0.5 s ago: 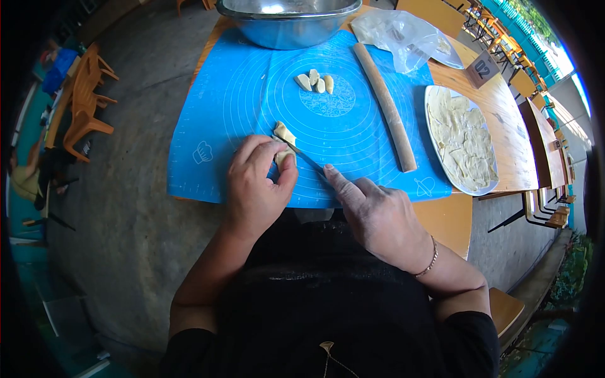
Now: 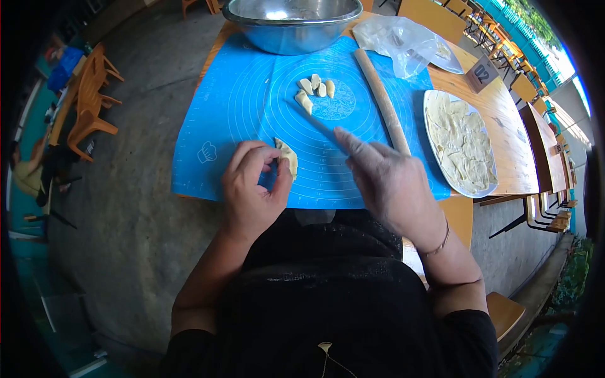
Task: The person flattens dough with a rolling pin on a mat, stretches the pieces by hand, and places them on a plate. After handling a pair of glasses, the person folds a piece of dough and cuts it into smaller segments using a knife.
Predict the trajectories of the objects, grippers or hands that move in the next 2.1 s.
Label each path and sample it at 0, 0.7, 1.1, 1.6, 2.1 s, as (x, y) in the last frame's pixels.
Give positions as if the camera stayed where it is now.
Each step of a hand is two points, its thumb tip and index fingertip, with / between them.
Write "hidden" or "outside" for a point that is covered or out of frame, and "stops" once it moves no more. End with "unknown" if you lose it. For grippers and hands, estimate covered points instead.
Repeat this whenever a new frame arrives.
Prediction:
small kitchen knife: (323, 129) (308, 173) (288, 158) (320, 166) (326, 191)
cut dough segment: hidden (285, 148) (285, 148) (289, 136) (303, 120)
left hand: (284, 160)/(279, 152) (286, 168)/(283, 159) (287, 169)/(284, 159) (290, 182)/(285, 171) (290, 181)/(281, 177)
right hand: (358, 168)/(342, 126) (352, 216)/(332, 176) (333, 196)/(311, 160) (352, 197)/(343, 166) (363, 223)/(352, 192)

